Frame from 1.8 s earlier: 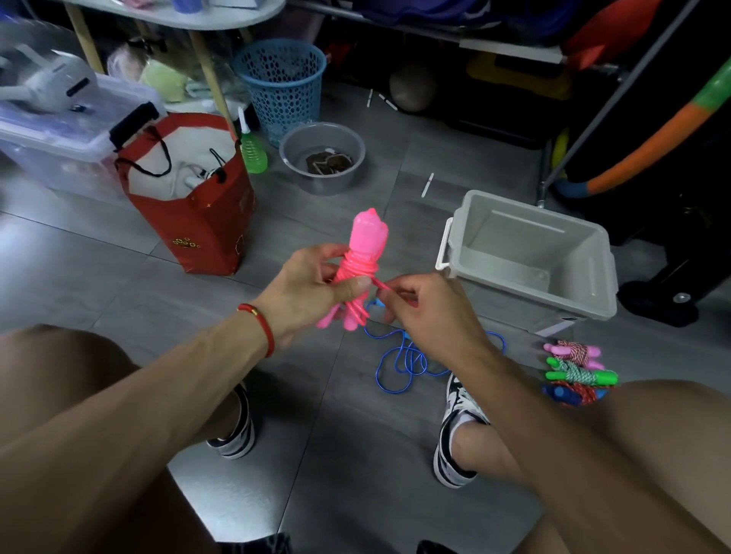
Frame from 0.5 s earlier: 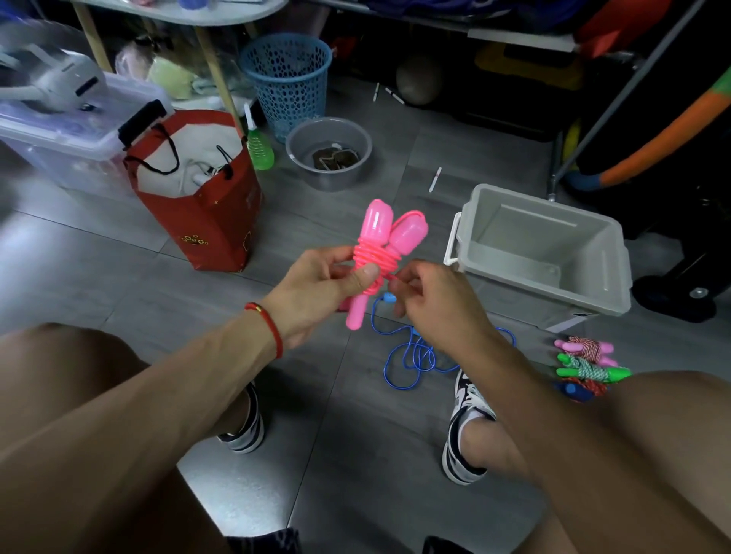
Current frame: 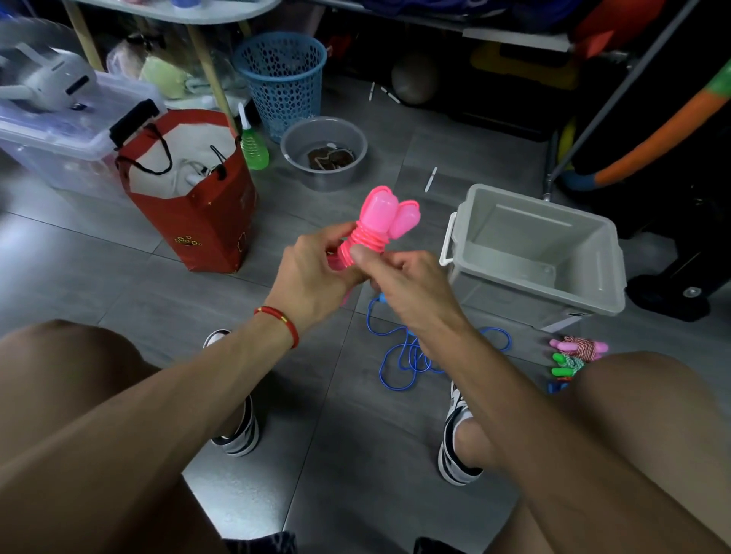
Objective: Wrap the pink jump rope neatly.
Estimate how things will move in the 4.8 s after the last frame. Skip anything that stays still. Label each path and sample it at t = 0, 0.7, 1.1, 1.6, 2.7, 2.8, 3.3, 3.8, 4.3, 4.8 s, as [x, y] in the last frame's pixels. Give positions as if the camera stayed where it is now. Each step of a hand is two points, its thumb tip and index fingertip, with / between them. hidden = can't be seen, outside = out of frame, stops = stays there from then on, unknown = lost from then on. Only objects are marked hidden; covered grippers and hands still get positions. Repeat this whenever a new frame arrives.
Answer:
pink jump rope with plain pink cord: [368, 240] [357, 254] [354, 251] [346, 236] [341, 245] [345, 253] [354, 255] stops
left hand: [375, 264]/[373, 239] [347, 251]/[368, 267] [355, 250]/[358, 261] [357, 239]/[360, 258] [358, 254]/[360, 261] [363, 259]/[360, 273] [360, 275]/[362, 282] [353, 281]/[355, 280] [354, 272]/[353, 273] [362, 265]/[354, 267]
right hand: [355, 247]/[377, 289] [364, 261]/[359, 281] [379, 269]/[369, 283] [366, 278]/[358, 261] [346, 303]/[352, 277] [349, 297]/[357, 288] [373, 267]/[370, 263] [366, 272]/[370, 255] [374, 264]/[367, 264] [377, 258]/[376, 252]

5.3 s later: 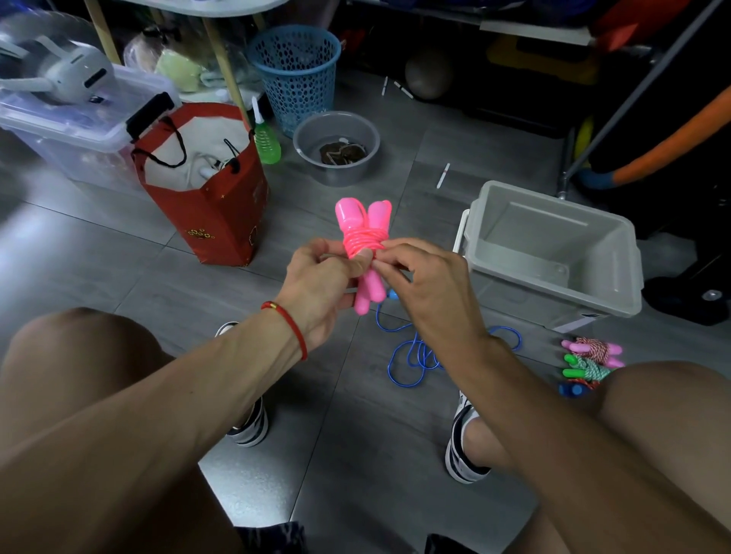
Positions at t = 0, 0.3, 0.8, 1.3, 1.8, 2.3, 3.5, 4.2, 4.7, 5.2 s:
pink jump rope with plain pink cord: [364, 244] [366, 237] [375, 239] [373, 247] [372, 239] [373, 223] [392, 205] [402, 207] [411, 204] [546, 201]
left hand: [367, 252]/[355, 260] [371, 245]/[359, 254] [372, 242]/[380, 264] [371, 243]/[381, 260] [364, 244]/[381, 253] [354, 225]/[373, 219] [374, 224]/[386, 228] [388, 221]/[405, 245] [394, 227]/[412, 237] [525, 220]/[541, 203]
right hand: [378, 261]/[379, 261] [386, 249]/[392, 253] [386, 253]/[384, 250] [374, 261]/[390, 260] [368, 282]/[378, 277] [369, 265]/[366, 261] [386, 239]/[401, 246] [397, 248]/[418, 242] [407, 250]/[429, 237] [563, 196]/[577, 193]

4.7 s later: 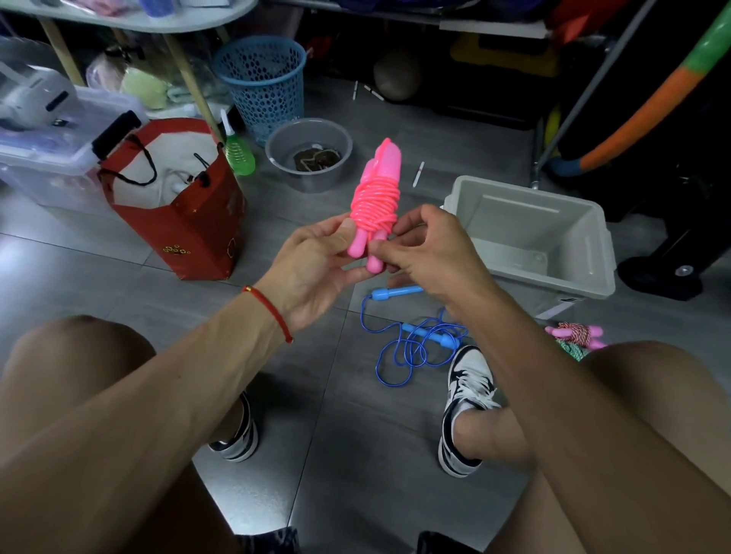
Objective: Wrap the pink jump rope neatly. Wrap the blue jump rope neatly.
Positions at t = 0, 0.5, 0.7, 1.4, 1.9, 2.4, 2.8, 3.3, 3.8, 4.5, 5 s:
pink jump rope with plain pink cord: [375, 203] [503, 191] [628, 239] [591, 449] [577, 432] stops
blue jump rope with plain blue cord: [413, 342] [413, 342] [413, 342] [413, 342] [413, 342] [413, 342] [413, 342] [430, 339] [408, 289] [375, 234] [388, 277]
left hand: [356, 227]/[376, 236] [481, 211]/[496, 193] [582, 230]/[606, 210] [563, 344]/[576, 348] [547, 330]/[558, 329] [424, 282]/[432, 270] [359, 267]/[371, 249] [359, 264]/[360, 255] [419, 224]/[411, 248] [298, 205]/[299, 207] [342, 259]/[325, 273]
right hand: [371, 249]/[393, 235] [514, 185]/[526, 180] [647, 232]/[652, 236] [605, 450]/[584, 440] [604, 434]/[595, 432] [555, 289]/[555, 287] [412, 317]/[409, 312] [394, 312]/[394, 291] [391, 253]/[399, 239] [436, 275]/[456, 282] [376, 220]/[385, 232]

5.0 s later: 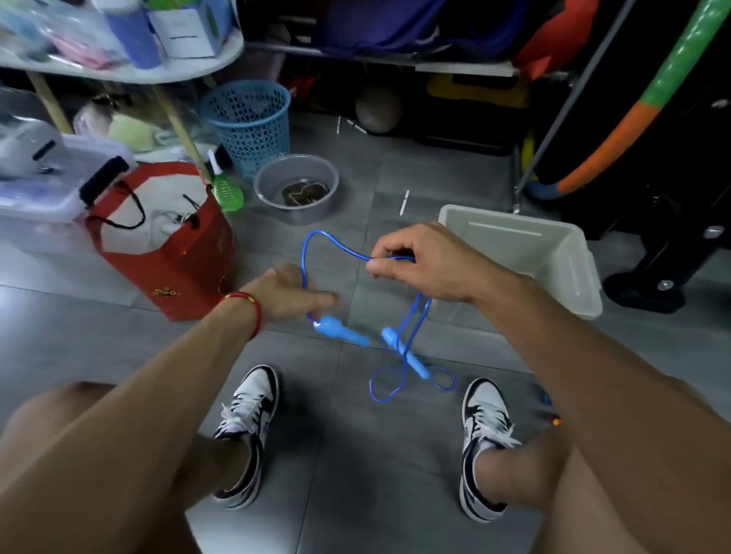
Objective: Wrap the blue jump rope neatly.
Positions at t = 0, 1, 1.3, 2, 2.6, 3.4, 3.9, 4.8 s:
blue jump rope with plain blue cord: [383, 314] [397, 310] [376, 317] [385, 346] [388, 345] [378, 335] [362, 336] [366, 373]
left hand: [336, 301]/[320, 316] [287, 284]/[272, 265] [345, 268]/[350, 280] [347, 265]/[346, 283] [381, 301]/[382, 272] [308, 243]/[312, 228] [317, 296]/[309, 253] [378, 381]/[385, 396]
right hand: [369, 265]/[378, 275] [401, 256]/[404, 270] [366, 269]/[384, 280] [386, 284]/[411, 294] [378, 264]/[388, 284] [462, 286]/[467, 295] [404, 338]/[401, 342] [372, 392]/[383, 397]

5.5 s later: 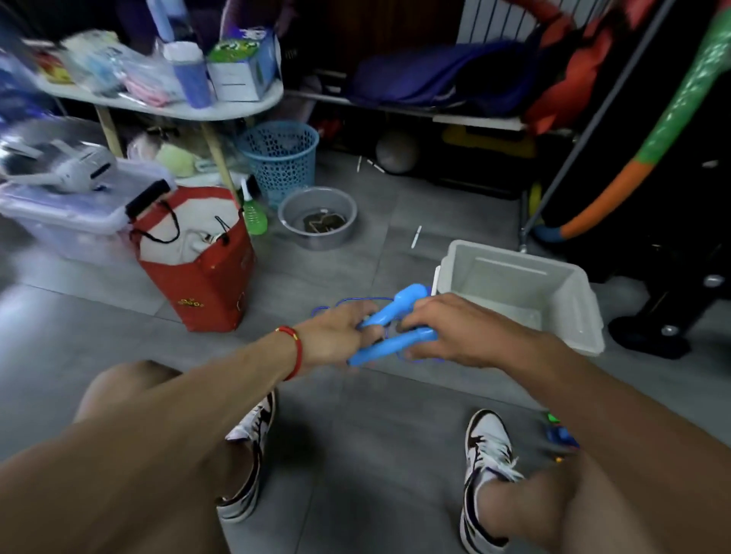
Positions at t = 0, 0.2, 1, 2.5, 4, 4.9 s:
blue jump rope with plain blue cord: [392, 326] [392, 321] [389, 282] [344, 284] [357, 354] [352, 329]
left hand: [384, 331]/[386, 329] [381, 327]/[387, 326] [382, 315]/[393, 316] [338, 301]/[349, 293] [334, 365]/[335, 352] [339, 349]/[336, 358]
right hand: [406, 355]/[407, 345] [397, 336]/[420, 298] [435, 259]/[435, 288] [413, 320]/[415, 328] [413, 385]/[414, 377] [375, 385]/[369, 387]

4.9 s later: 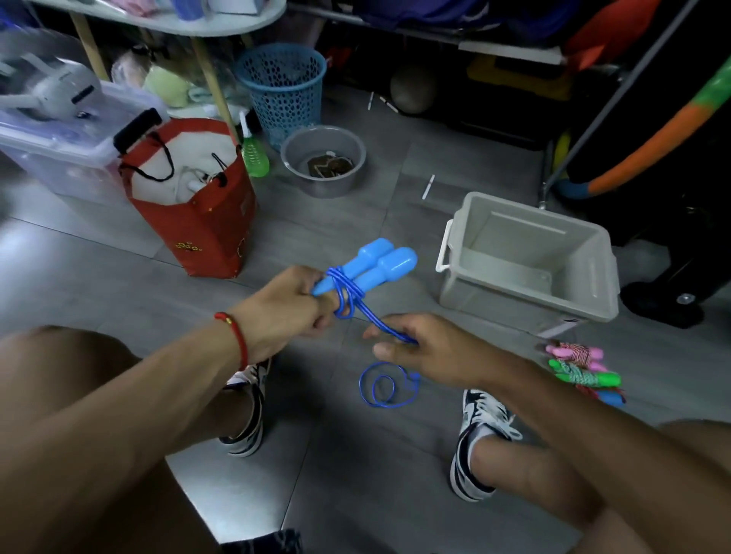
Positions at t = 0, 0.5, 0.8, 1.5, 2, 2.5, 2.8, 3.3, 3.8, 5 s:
blue jump rope with plain blue cord: [356, 283] [362, 291] [374, 273] [415, 261] [394, 258] [350, 242] [363, 258] [398, 350] [402, 322] [411, 254]
left hand: [342, 304]/[338, 313] [340, 305]/[333, 298] [346, 293]/[349, 274] [371, 282]/[368, 261] [384, 246]/[366, 237] [349, 238]/[348, 250] [364, 261]/[355, 264] [393, 359]/[388, 353] [392, 347]/[387, 303] [387, 268]/[390, 234]
right hand: [378, 343]/[372, 343] [386, 319]/[378, 346] [396, 296]/[373, 314] [403, 251]/[403, 289] [385, 258]/[400, 282] [399, 281]/[406, 283] [431, 328]/[430, 306] [400, 328]/[403, 313] [410, 294]/[409, 297] [401, 238]/[398, 278]

